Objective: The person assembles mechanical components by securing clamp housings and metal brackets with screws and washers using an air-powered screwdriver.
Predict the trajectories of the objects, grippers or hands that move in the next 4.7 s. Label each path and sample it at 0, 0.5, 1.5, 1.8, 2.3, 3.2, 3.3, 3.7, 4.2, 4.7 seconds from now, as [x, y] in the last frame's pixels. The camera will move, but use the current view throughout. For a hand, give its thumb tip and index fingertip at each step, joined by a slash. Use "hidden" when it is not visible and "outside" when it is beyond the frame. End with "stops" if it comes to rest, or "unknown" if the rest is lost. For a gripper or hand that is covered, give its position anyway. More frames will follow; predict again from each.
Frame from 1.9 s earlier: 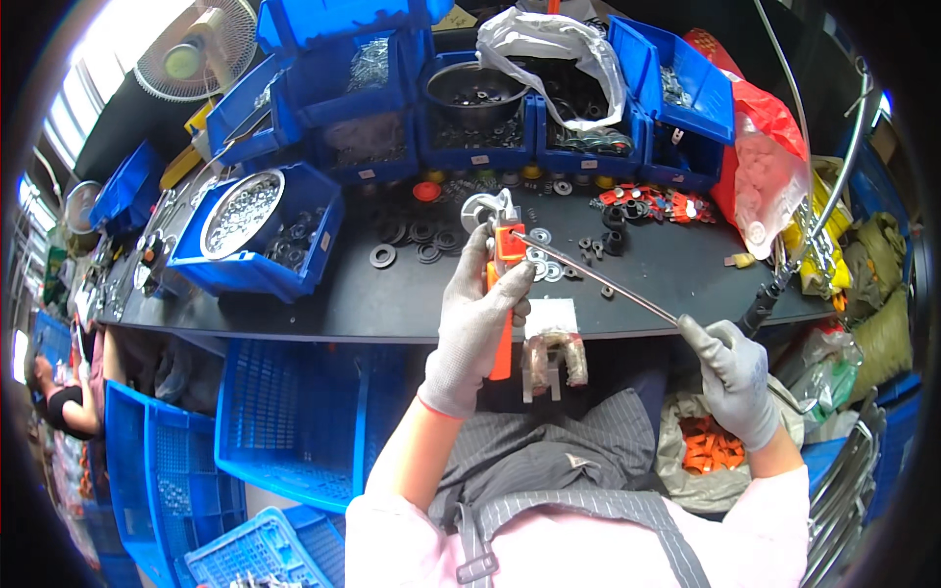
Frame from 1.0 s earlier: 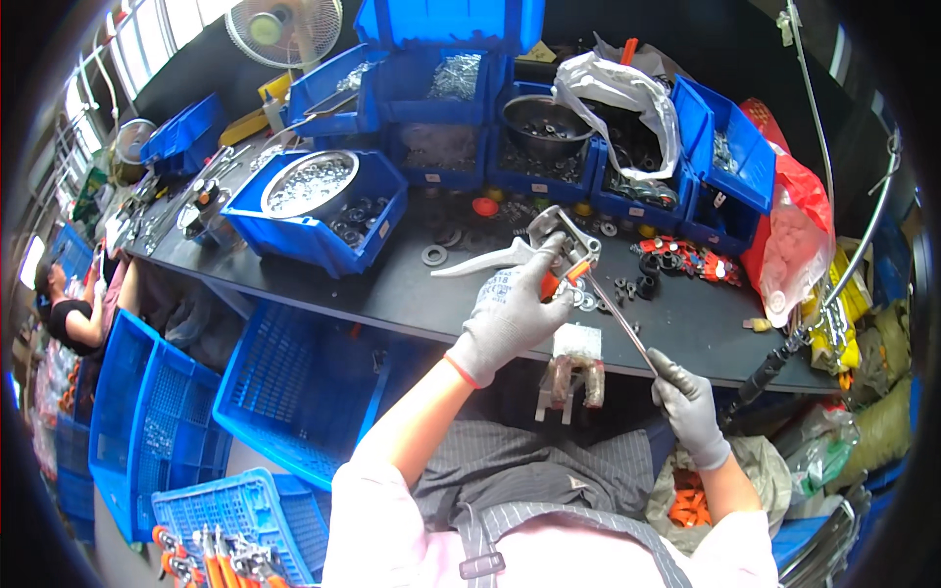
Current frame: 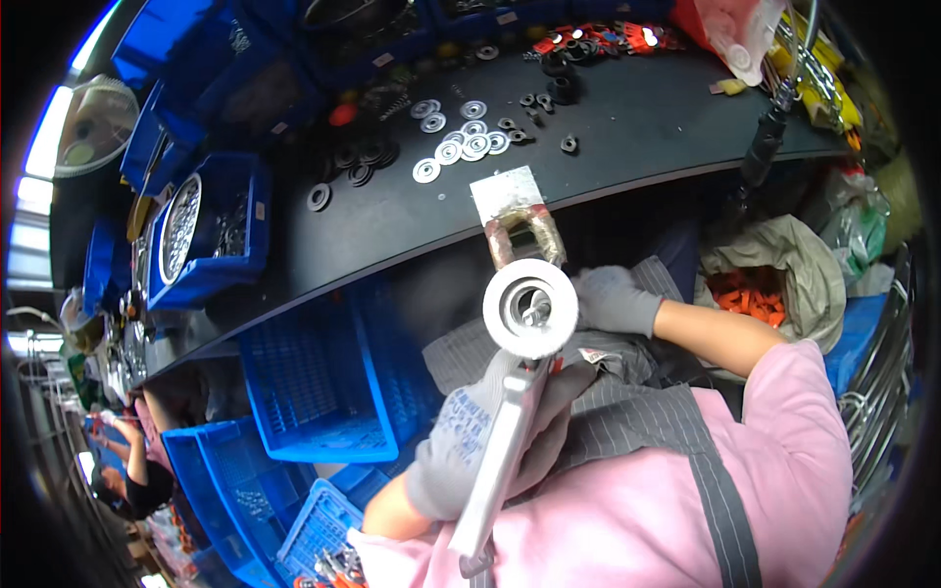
caulking gun frame with orange handle: [522, 360] [519, 296] stops
small coil spring: hidden hidden hidden [389, 95] [494, 239] [529, 251] [529, 251] [529, 251] [529, 251] hidden
orange plastic ring cup: hidden hidden hidden hidden [753, 258] [594, 148] [592, 146] [588, 140] [582, 136] [526, 236]
black metal washer: hidden hidden hidden hidden hidden [367, 159] [361, 168] [394, 201] [526, 249] [526, 241]
left hand: [554, 414]/[581, 369] [530, 339]/[540, 310] [420, 91]/[410, 89] [400, 103]/[396, 101] [486, 248]/[488, 220] [407, 196]/[390, 169] [376, 185]/[360, 170] [432, 201]/[406, 179] [544, 287]/[510, 228] [531, 278]/[499, 214]
right hand: [573, 302]/[582, 292] [577, 301]/[576, 289] [710, 295]/[704, 295] [715, 293]/[703, 296] [764, 251]/[763, 241] [604, 131]/[603, 113] [600, 131]/[602, 109] [592, 141]/[603, 120] [580, 165]/[582, 145] [553, 275]/[537, 257]

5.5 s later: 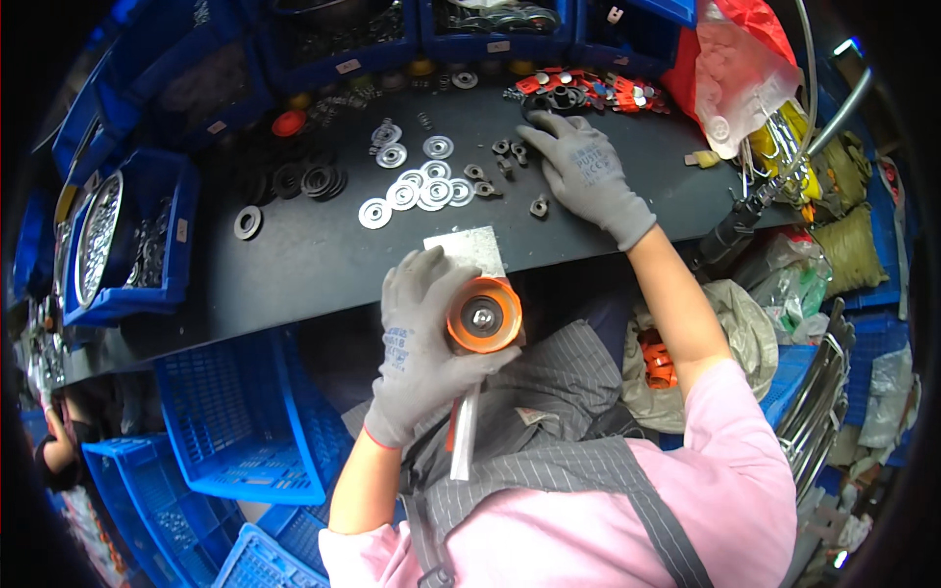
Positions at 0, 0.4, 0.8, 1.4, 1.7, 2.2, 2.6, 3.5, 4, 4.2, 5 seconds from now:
black perforated round cap: [541, 121] [596, 159] [478, 297] [475, 313] [485, 313] [479, 316] stops
black air-powered screwdriver: [731, 232] [731, 232] [731, 232] [731, 232] [731, 232] [731, 232] [714, 264] [638, 209] [544, 227] [475, 268] [551, 260]
right hand: [549, 159]/[530, 133] [586, 172]/[585, 134] [498, 326]/[477, 307] [503, 348]/[478, 318] [502, 353]/[485, 325] [716, 214]/[762, 219] [699, 254]/[716, 235] [670, 239]/[606, 113] [558, 296]/[472, 136] [477, 358]/[413, 192] [469, 329]/[449, 212]

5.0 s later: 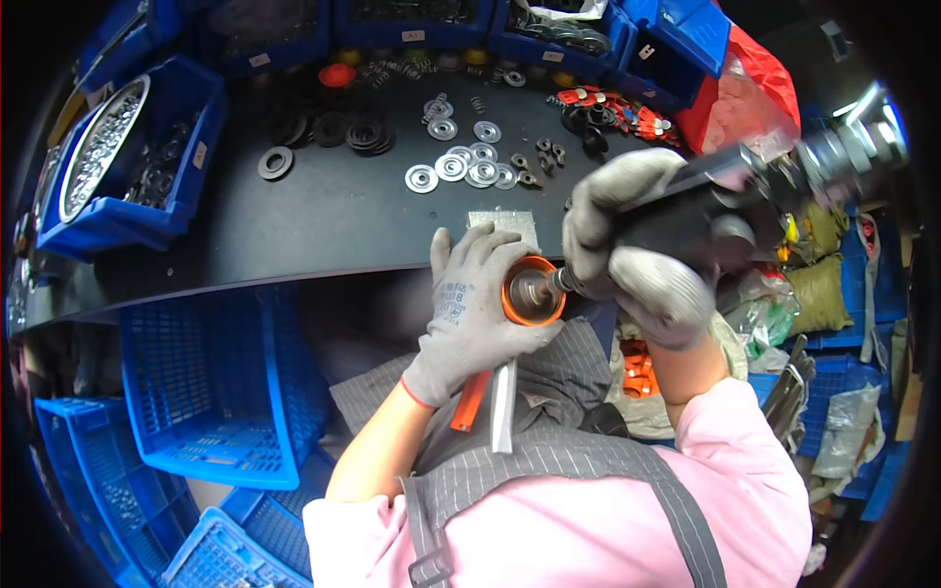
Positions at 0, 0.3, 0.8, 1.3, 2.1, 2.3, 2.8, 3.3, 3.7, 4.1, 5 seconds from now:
caulking gun frame with orange handle: [510, 357] [510, 357] [510, 357] [506, 355] outside hidden hidden hidden hidden outside outside
long hooked steel rod: hidden hidden hidden hidden [473, 419] [475, 366] [352, 280] outside outside outside outside
orange plastic ring cup: [532, 291] [538, 292] [547, 295] [543, 290] hidden hidden hidden hidden hidden outside outside
black air-powered screwdriver: [691, 223] [698, 233] [750, 263] [724, 265] [729, 247] stops
right hand: [623, 267]/[595, 171] [628, 265]/[601, 171] [752, 269]/[746, 205] [699, 262]/[711, 256] [564, 374]/[578, 332] [623, 328]/[621, 309] [595, 292]/[586, 296] [379, 559]/[342, 561] [343, 546]/[324, 545] [389, 559]/[370, 554] [499, 359]/[475, 357]

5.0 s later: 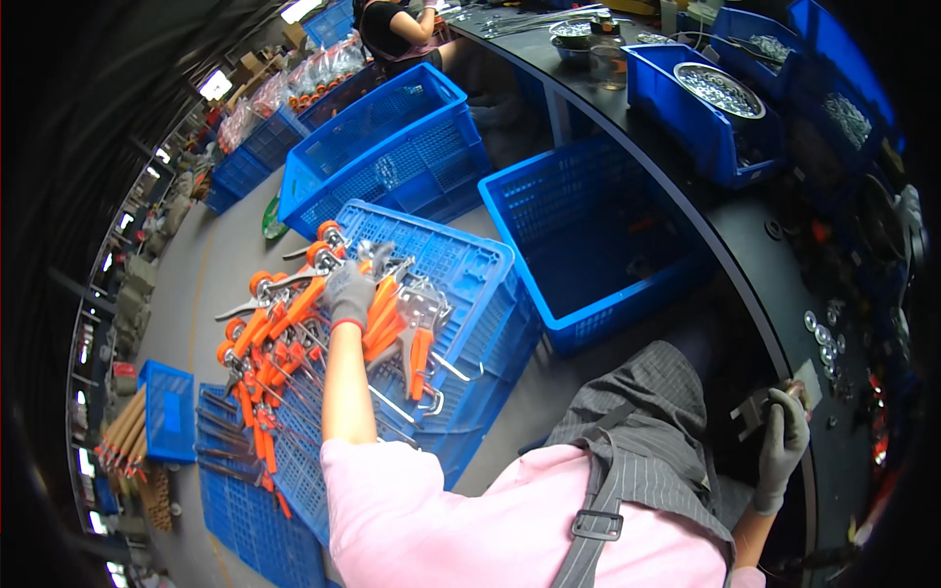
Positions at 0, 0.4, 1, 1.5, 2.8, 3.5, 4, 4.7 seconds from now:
caulking gun frame with orange handle: [370, 276] [575, 161] [816, 330] [840, 284] [863, 317] [871, 328] [876, 340] [862, 326]
small coil spring: hidden hidden [895, 332] [864, 324] [896, 336] hidden hidden hidden
orange-tipped release lever: hidden hidden hidden hidden hidden [888, 444] [896, 440] [888, 344]
left hand: [369, 269]/[351, 269] [557, 191]/[558, 182] [817, 282]/[837, 323] [849, 285]/[849, 283] [868, 335]/[876, 316] [876, 339]/[875, 330] [882, 350]/[881, 340] [872, 342]/[874, 324]
right hand: [778, 412]/[775, 397] [763, 399]/[766, 373] [791, 399]/[794, 368] [852, 337]/[860, 334] [877, 345]/[877, 338] [887, 435]/[888, 439] [894, 438]/[897, 442] [875, 368]/[888, 351]

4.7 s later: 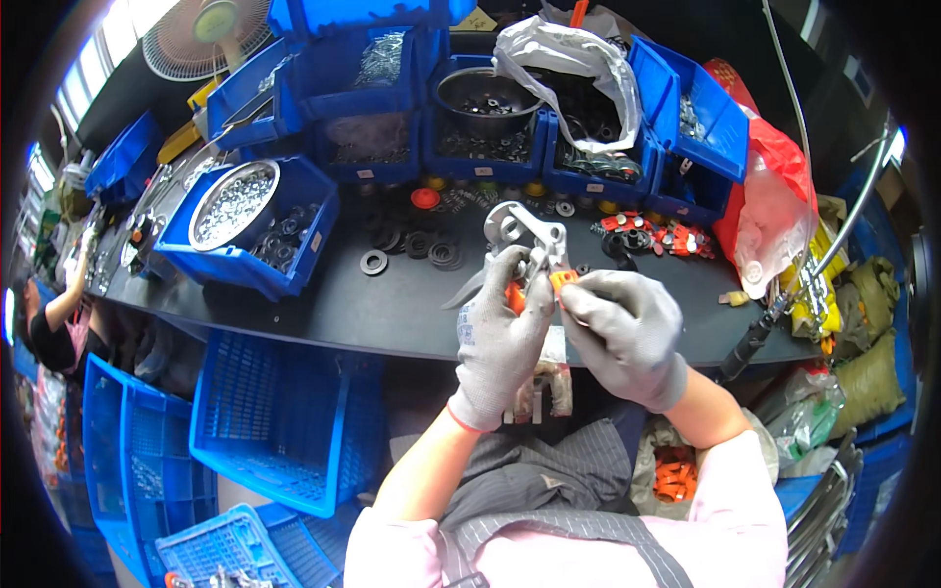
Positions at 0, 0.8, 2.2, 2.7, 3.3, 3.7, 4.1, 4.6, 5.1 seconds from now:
caulking gun frame with orange handle: [523, 265] [530, 271] [552, 287] [589, 306] [591, 317] [618, 324] [592, 302] [463, 273] [447, 257]
orange-tipped release lever: [563, 279] [540, 236] [520, 301] [564, 329] [560, 342] [592, 352] [579, 327] [465, 265] [465, 266]
long hooked steel rod: hidden hidden hidden hidden [798, 303] [783, 347] [796, 373] [627, 333] [575, 326]
left hand: [546, 279]/[534, 254] [546, 258]/[544, 225] [548, 349]/[564, 314] [580, 371]/[573, 319] [586, 374]/[564, 321] [618, 376]/[593, 300] [591, 351]/[575, 270] [486, 293]/[478, 250] [468, 290]/[435, 235]
right hand: [571, 315]/[567, 296] [545, 291]/[537, 248] [587, 287]/[584, 270] [618, 306]/[615, 288] [789, 323]/[798, 322] [760, 390]/[753, 389] [777, 396]/[773, 385] [691, 398]/[672, 366] [631, 376]/[608, 339]

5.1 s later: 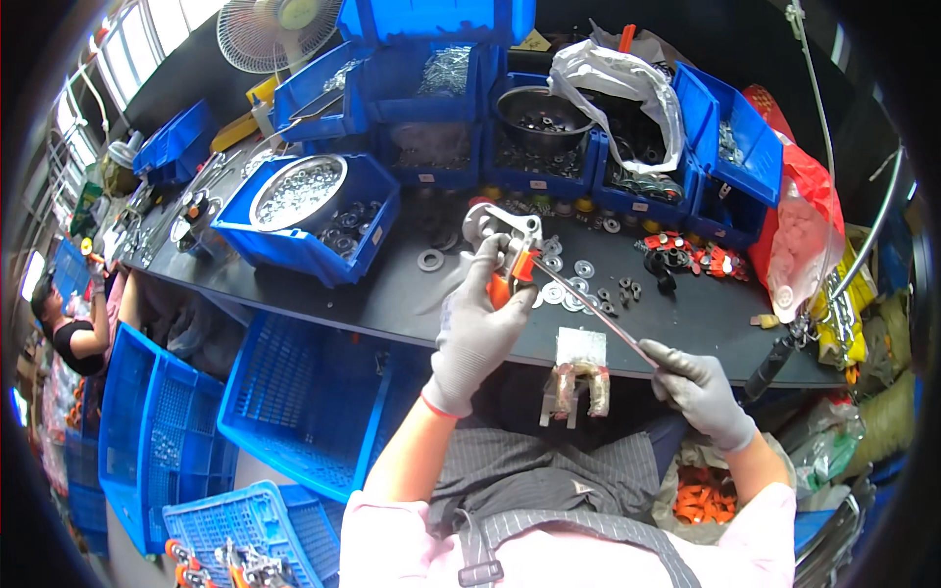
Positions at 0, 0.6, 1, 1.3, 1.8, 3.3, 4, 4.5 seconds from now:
caulking gun frame with orange handle: [507, 257] [527, 267] [535, 266] [527, 267] [543, 277] [574, 414] stops
orange-tipped release lever: [523, 266] [549, 280] [564, 278] [555, 289] [570, 304] hidden hidden hidden
long hooked steel rod: [617, 329] [614, 348] [626, 344] [631, 380] [630, 375] hidden hidden hidden
small coil spring: hidden hidden hidden hidden hidden hidden [578, 299] [590, 370]
left hand: [524, 288]/[497, 237] [549, 301]/[529, 255] [558, 303]/[538, 250] [546, 309]/[528, 234] [544, 327]/[532, 257] [542, 348]/[545, 332] [580, 311]/[584, 291] [585, 400]/[599, 383]
right hand: [666, 380]/[647, 343] [637, 378]/[626, 349] [645, 381]/[635, 351] [652, 400]/[626, 369] [638, 380]/[611, 347] [704, 479]/[711, 479] [696, 475]/[691, 472] [712, 427]/[705, 420]

